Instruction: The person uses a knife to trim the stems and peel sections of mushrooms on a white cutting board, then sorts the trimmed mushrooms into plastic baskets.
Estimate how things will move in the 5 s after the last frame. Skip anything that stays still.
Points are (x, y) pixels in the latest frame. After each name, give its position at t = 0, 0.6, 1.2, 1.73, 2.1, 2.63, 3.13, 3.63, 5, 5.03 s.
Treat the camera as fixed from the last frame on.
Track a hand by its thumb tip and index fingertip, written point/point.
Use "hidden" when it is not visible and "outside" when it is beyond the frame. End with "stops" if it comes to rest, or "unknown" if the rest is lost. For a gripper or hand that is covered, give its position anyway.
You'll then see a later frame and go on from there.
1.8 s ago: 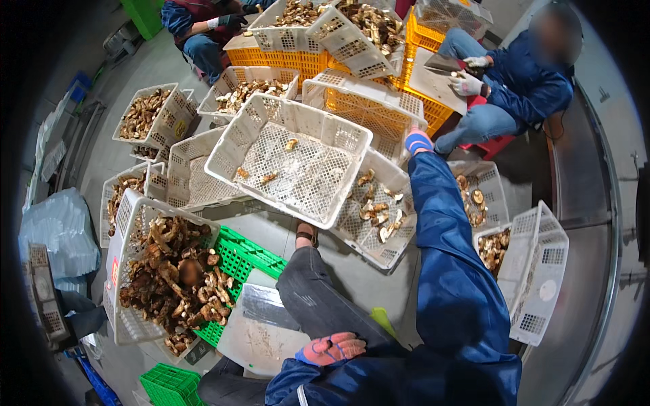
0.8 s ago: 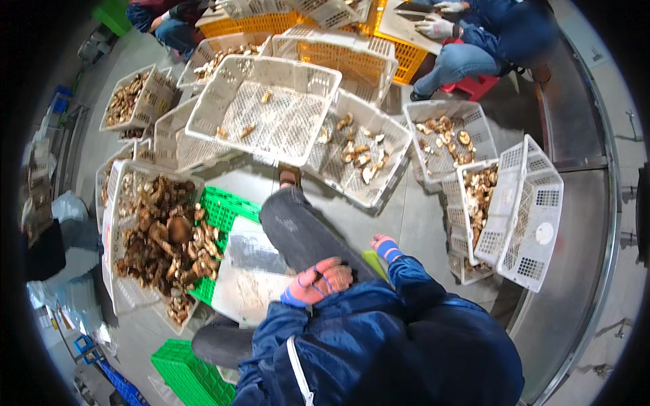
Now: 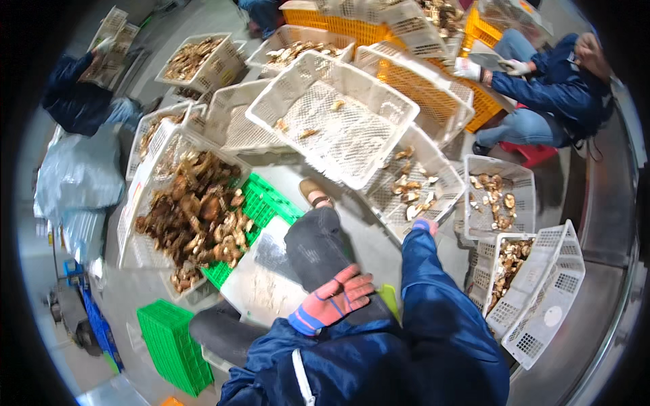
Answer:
steel cleaver: (272, 250) (272, 250) (272, 250) (272, 250) (272, 250) (272, 250) (272, 250) (298, 245) (290, 257) (287, 261)
left hand: (335, 279)/(362, 266) (315, 163)/(319, 166) (243, 280)/(248, 273) (267, 299)/(270, 293) (271, 300)/(274, 296) (271, 306)/(275, 304) (278, 295)/(280, 293) (282, 297)/(285, 293) (226, 281)/(226, 275) (226, 285)/(226, 279)
right hand: (421, 215)/(426, 221) (417, 234)/(417, 239) (412, 241)/(411, 248) (307, 248)/(308, 235) (357, 164)/(366, 148) (367, 183)/(380, 169) (380, 223)/(385, 213) (325, 280)/(314, 266) (311, 283)/(317, 278) (309, 287)/(315, 281)

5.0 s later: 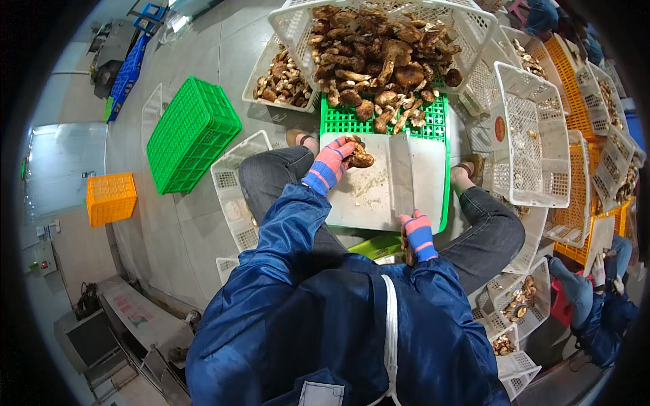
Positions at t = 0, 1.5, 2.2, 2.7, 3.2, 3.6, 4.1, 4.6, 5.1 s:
steel cleaver: (402, 177) (405, 177) (419, 175) stops
small brown mushroom: (357, 154) (369, 170) (343, 162) (349, 170) (326, 165) (215, 174) hidden hidden hidden
brown mushroom with broad cap: hidden hidden hidden hidden hidden hidden (364, 104) (359, 107) (372, 159)
left hand: (351, 142)/(354, 136) (373, 181)/(368, 166) (336, 166)/(343, 151) (335, 163)/(352, 157) (311, 157)/(326, 154) (208, 171)/(217, 169) (307, 97)/(303, 90) (355, 108)/(350, 99) (362, 154)/(377, 142)
right hand: (403, 216)/(405, 214) (409, 216)/(411, 218) (419, 211)/(423, 216) (419, 210)/(422, 210) (419, 209)/(421, 211) (421, 211)/(419, 213) (421, 212)/(420, 217) (417, 214)/(416, 219) (412, 205)/(417, 206)

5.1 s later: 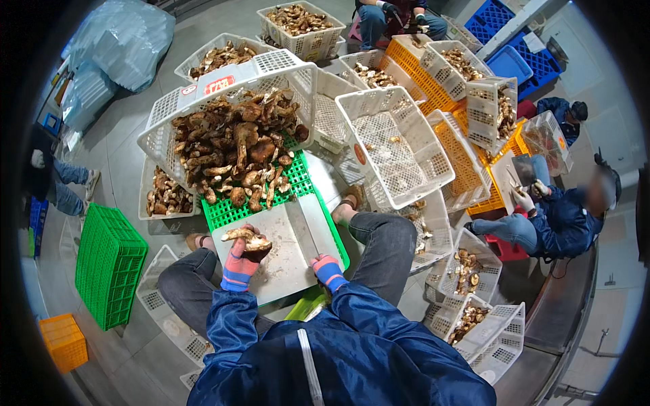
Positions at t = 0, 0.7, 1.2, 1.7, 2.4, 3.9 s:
steel cleaver: (303, 231) (307, 234) (307, 230) (308, 229) (302, 232) (272, 247)
brown mushroom with broad cap: (250, 242) (277, 263) (255, 258) (258, 257) (259, 253) (258, 244)
left hand: (240, 241)/(249, 225) (283, 275)/(280, 258) (261, 276)/(248, 261) (267, 262)/(248, 260) (254, 244)/(251, 245) (260, 255)/(253, 252)
right hand: (311, 260)/(316, 259) (317, 258)/(316, 261) (315, 258)/(318, 258) (317, 257)/(319, 257) (314, 260)/(318, 261) (296, 277)/(299, 271)

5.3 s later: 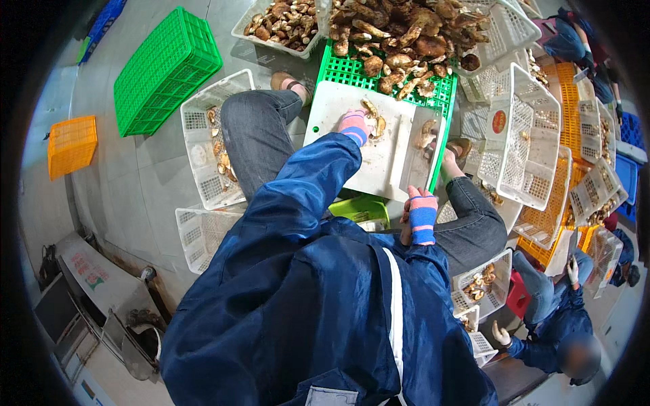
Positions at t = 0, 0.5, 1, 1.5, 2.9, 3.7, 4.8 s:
steel cleaver: (421, 150) (383, 151) (379, 157) (377, 157) (415, 142) hidden (419, 145)
brown mushroom with broad cap: (374, 120) (348, 120) (359, 126) (355, 123) (457, 125) (524, 263) hidden
left hand: (369, 126)/(366, 112) (350, 128)/(349, 120) (360, 134)/(356, 125) (355, 127)/(351, 123) (425, 120)/(429, 111) (525, 238)/(519, 236) (372, 126)/(365, 115)
right hand: (410, 187)/(411, 193) (387, 190)/(388, 195) (389, 200)/(393, 194) (391, 198)/(394, 191) (398, 171)/(388, 175) (392, 170)/(382, 177) (404, 173)/(404, 172)

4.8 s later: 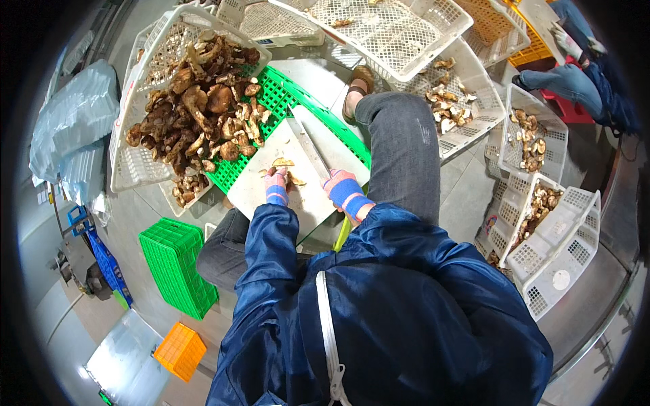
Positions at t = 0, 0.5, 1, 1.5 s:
mushroom trimmings: (283, 166) (273, 170) (265, 184) (245, 193)
left hand: (284, 170)/(276, 167) (305, 168)/(277, 157) (268, 180)/(263, 175) (250, 182)/(244, 178)

